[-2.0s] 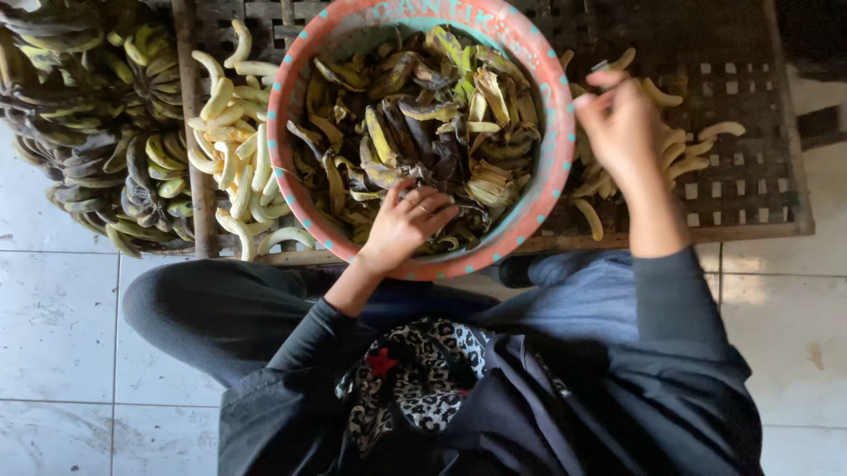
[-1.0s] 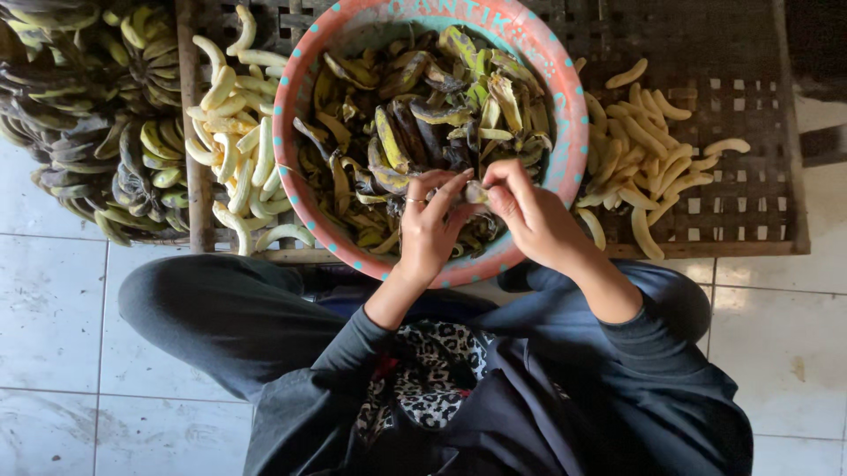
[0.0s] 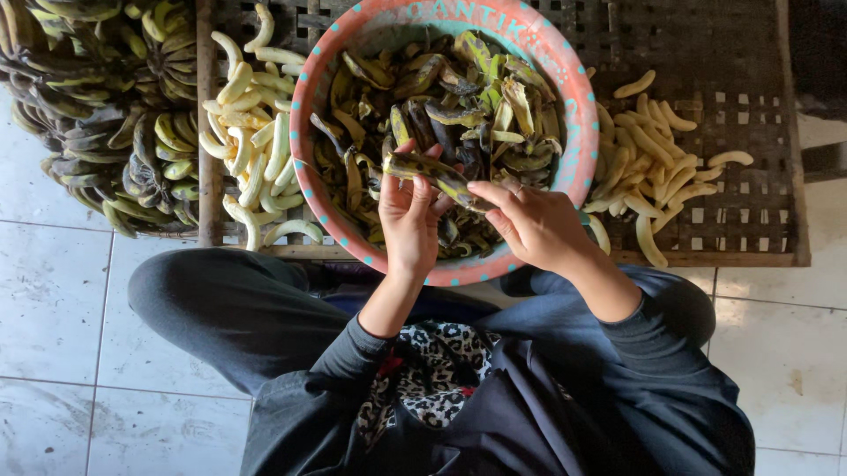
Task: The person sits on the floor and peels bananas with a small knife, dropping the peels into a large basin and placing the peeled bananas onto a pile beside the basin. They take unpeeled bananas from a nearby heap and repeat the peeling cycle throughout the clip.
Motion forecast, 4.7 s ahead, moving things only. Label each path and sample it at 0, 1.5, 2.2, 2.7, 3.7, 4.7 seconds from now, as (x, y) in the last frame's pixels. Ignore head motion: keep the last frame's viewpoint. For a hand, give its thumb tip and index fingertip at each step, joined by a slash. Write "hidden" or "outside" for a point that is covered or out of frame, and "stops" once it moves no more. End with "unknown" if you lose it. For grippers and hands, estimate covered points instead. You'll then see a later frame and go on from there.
mottled green-brown banana: (434, 176) (425, 177) (471, 223) (466, 190) (469, 189) (393, 185)
left hand: (419, 176)/(410, 143) (417, 180)/(414, 146) (467, 237)/(479, 200) (467, 201)/(466, 184) (469, 202)/(467, 181) (378, 192)/(366, 152)
right hand: (488, 212)/(475, 182) (470, 218)/(464, 197) (593, 115)/(587, 101) (512, 163)/(512, 169) (480, 187)/(492, 168) (523, 149)/(520, 155)

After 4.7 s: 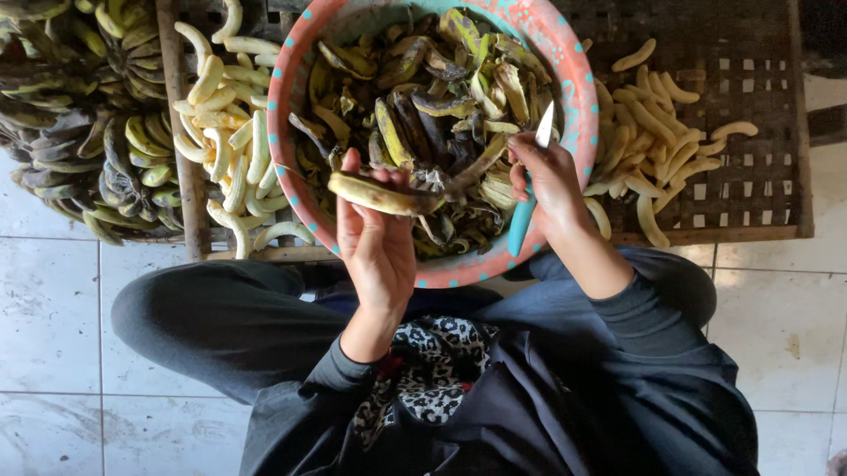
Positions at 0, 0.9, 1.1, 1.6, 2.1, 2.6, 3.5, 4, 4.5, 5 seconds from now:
small knife with teal handle: (529, 178) hidden hidden (550, 174) (577, 172) (674, 123) hidden hidden hidden hidden
mottled green-brown banana: (384, 196) (432, 188) (429, 187) (435, 174) (539, 136) hidden hidden hidden hidden hidden
yellow-green banana with dark patches: (390, 134) (390, 134) (390, 134) (390, 134) (392, 124) (394, 115) (500, 180) (489, 200) (392, 188) (427, 173)
left hand: (368, 206)/(353, 161) (418, 190)/(420, 155) (444, 188)/(434, 164) (445, 185)/(434, 157) (417, 162)/(416, 131) (410, 130)/(383, 94) (485, 203)/(490, 164) (474, 197)/(485, 179) (395, 205)/(364, 156) (400, 168)/(409, 146)
right hand: (520, 142)/(517, 149) (458, 193)/(463, 189) (461, 193)/(466, 189) (519, 154)/(521, 164) (541, 148)/(542, 147) (675, 68)/(692, 80) (528, 188)/(532, 153) (516, 194)/(512, 193) (521, 140)/(530, 141) (478, 219)/(472, 183)

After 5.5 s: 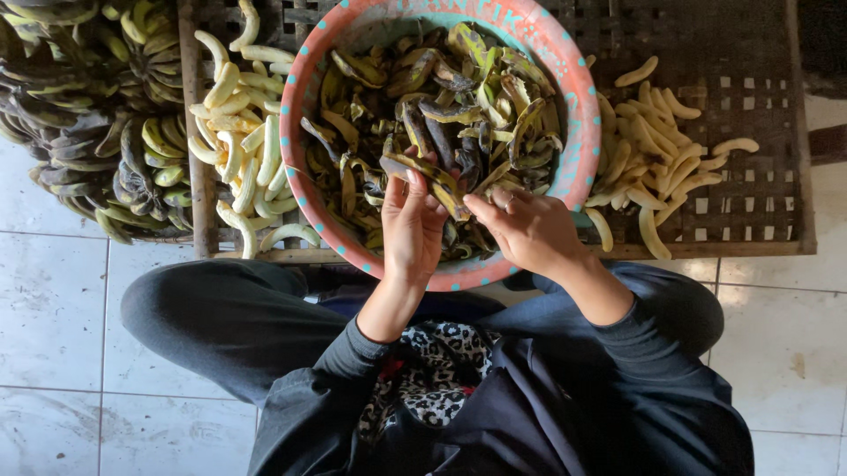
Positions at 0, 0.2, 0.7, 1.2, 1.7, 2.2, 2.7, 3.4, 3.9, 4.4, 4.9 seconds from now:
small knife with teal handle: hidden hidden hidden (503, 189) (507, 194) (512, 199) (519, 205) hidden hidden hidden (678, 117)
yellow-green banana with dark patches: (430, 180) (445, 189) (460, 185) (461, 190) (464, 183) (469, 187) (475, 185) (432, 182) (433, 181) (461, 165) (649, 119)
left hand: (410, 174)/(415, 148) (439, 184)/(445, 152) (453, 193)/(458, 168) (448, 191)/(443, 160) (467, 204)/(455, 177) (487, 206)/(472, 178) (483, 207)/(473, 178) (438, 183)/(433, 165) (422, 178)/(436, 174) (464, 171)/(463, 152) (426, 125)/(393, 118)
right hand: (485, 219)/(468, 194) (508, 201)/(487, 182) (483, 193)/(497, 183) (485, 183)/(484, 181) (480, 186)/(488, 185) (498, 172)/(490, 181) (510, 173)/(497, 191) (481, 210)/(486, 166) (465, 210)/(464, 189) (475, 194)/(483, 158) (636, 134)/(650, 132)

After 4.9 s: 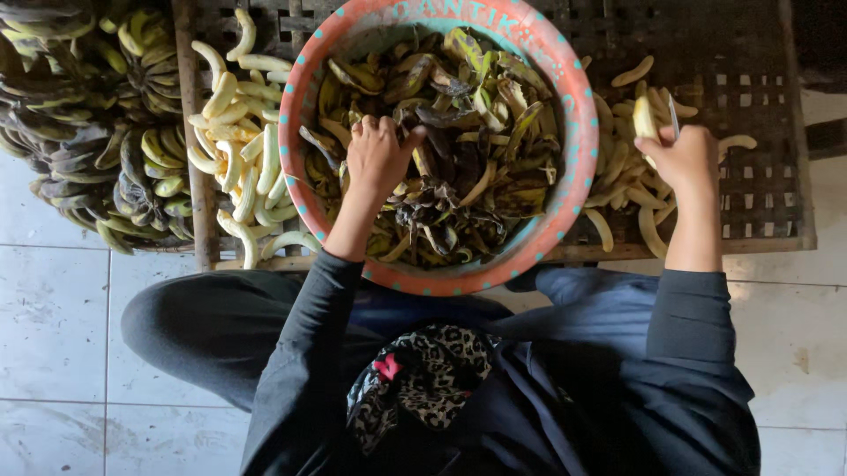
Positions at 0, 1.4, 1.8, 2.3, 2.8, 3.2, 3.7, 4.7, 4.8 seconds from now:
small knife with teal handle: (674, 119) hidden (528, 217) (525, 211) (522, 205) (520, 200) (524, 184) (638, 132) (572, 156)
dark banana with yellow stripe: (414, 143) (487, 178) (471, 204) (359, 183) (470, 186) (469, 200) (400, 189) (467, 193) (474, 191)
left hand: (423, 132)/(391, 126) (481, 188)/(485, 176) (468, 197)/(469, 187) (365, 197)/(318, 170) (468, 201)/(456, 177) (473, 204)/(462, 179) (375, 200)/(352, 158) (476, 204)/(474, 168) (485, 211)/(472, 168)
right hand: (633, 136)/(646, 134) (511, 181)/(516, 160) (522, 172)/(509, 187) (530, 140)/(538, 142) (478, 190)/(483, 168) (495, 180)/(489, 178) (484, 179)/(486, 156) (595, 109)/(598, 101) (540, 138)/(553, 142)

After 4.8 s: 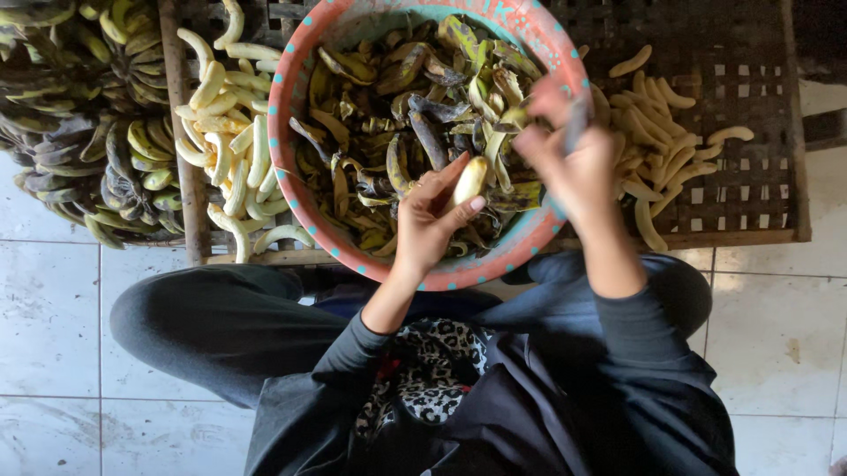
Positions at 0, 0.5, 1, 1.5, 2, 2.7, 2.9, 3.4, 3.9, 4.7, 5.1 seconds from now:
small knife with teal handle: (568, 148) (531, 186) (520, 190) (594, 147) (623, 112) (630, 128) (539, 112) hidden hidden (534, 149) (491, 178)
dark banana with yellow stripe: (468, 184) (469, 188) (463, 187) (386, 166) (585, 109) hidden hidden hidden hidden hidden hidden
curved olive-green banana: (397, 163) (397, 163) (397, 163) (397, 163) (397, 163) (457, 198) (452, 180) (463, 170) (473, 179) (352, 261) (426, 186)
left hand: (480, 204)/(467, 160) (478, 210)/(466, 169) (473, 205)/(460, 169) (376, 166)/(363, 137) (385, 142)/(376, 140) (452, 207)/(468, 192) (442, 193)/(442, 175) (448, 187)/(443, 156) (463, 203)/(453, 168) (378, 258)/(338, 221) (413, 175)/(411, 137)
right hand: (536, 130)/(549, 133) (478, 186)/(485, 170) (482, 175)/(478, 175) (581, 112)/(557, 105) (577, 127)/(589, 117) (643, 84)/(639, 90) (522, 118)/(537, 112) (487, 173)/(492, 126) (491, 182)/(493, 155) (537, 126)/(526, 135) (467, 191)/(470, 176)

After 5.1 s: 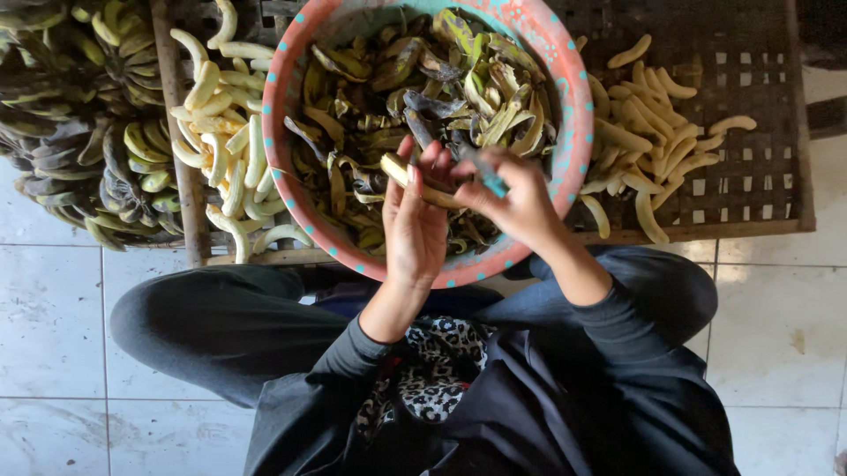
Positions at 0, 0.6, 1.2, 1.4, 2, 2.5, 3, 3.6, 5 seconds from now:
small knife with teal handle: (487, 175) (507, 158) (599, 129) (526, 164) (558, 168) (533, 141) (689, 131) (627, 105) hidden
curved olive-green banana: (421, 184) (440, 172) (446, 165) (469, 173) (356, 169) (507, 135) (655, 115) (595, 60) (595, 60)
blackened banana: (418, 130) (418, 130) (418, 130) (418, 130) (418, 130) (418, 128) (418, 128) (463, 202) (475, 191)
left hand: (407, 172)/(406, 134) (434, 176)/(439, 131) (459, 180)/(441, 145) (467, 191)/(464, 160) (355, 165)/(352, 140) (439, 134)/(443, 102) (433, 133)/(412, 98) (498, 259)/(520, 234) (453, 181)/(460, 151)
right hand: (462, 187)/(465, 172) (479, 164)/(478, 171) (559, 118)/(558, 115) (485, 173)/(491, 139) (498, 149)/(503, 137) (496, 155)/(502, 151) (653, 116)/(657, 118) (607, 108)/(614, 93) (501, 165)/(505, 150)

